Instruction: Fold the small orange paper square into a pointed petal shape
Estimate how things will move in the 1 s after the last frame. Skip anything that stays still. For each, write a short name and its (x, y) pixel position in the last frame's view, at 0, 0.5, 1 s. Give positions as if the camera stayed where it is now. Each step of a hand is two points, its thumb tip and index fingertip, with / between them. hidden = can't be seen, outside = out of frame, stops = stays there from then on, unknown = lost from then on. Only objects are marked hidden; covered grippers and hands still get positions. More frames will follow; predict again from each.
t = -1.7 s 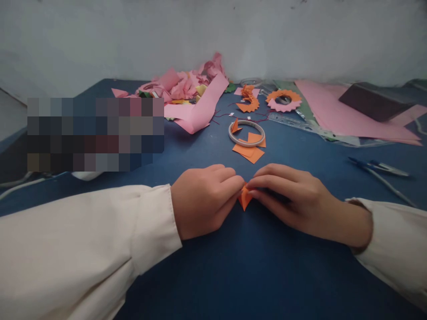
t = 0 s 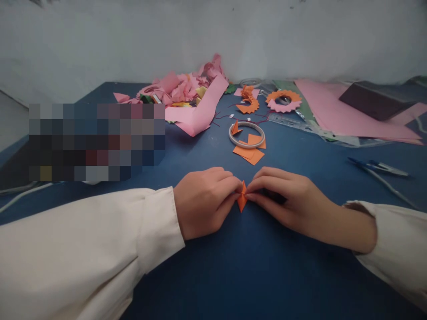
left hand: (237, 193)/(240, 194) (235, 195)/(241, 199) (230, 200)/(234, 204)

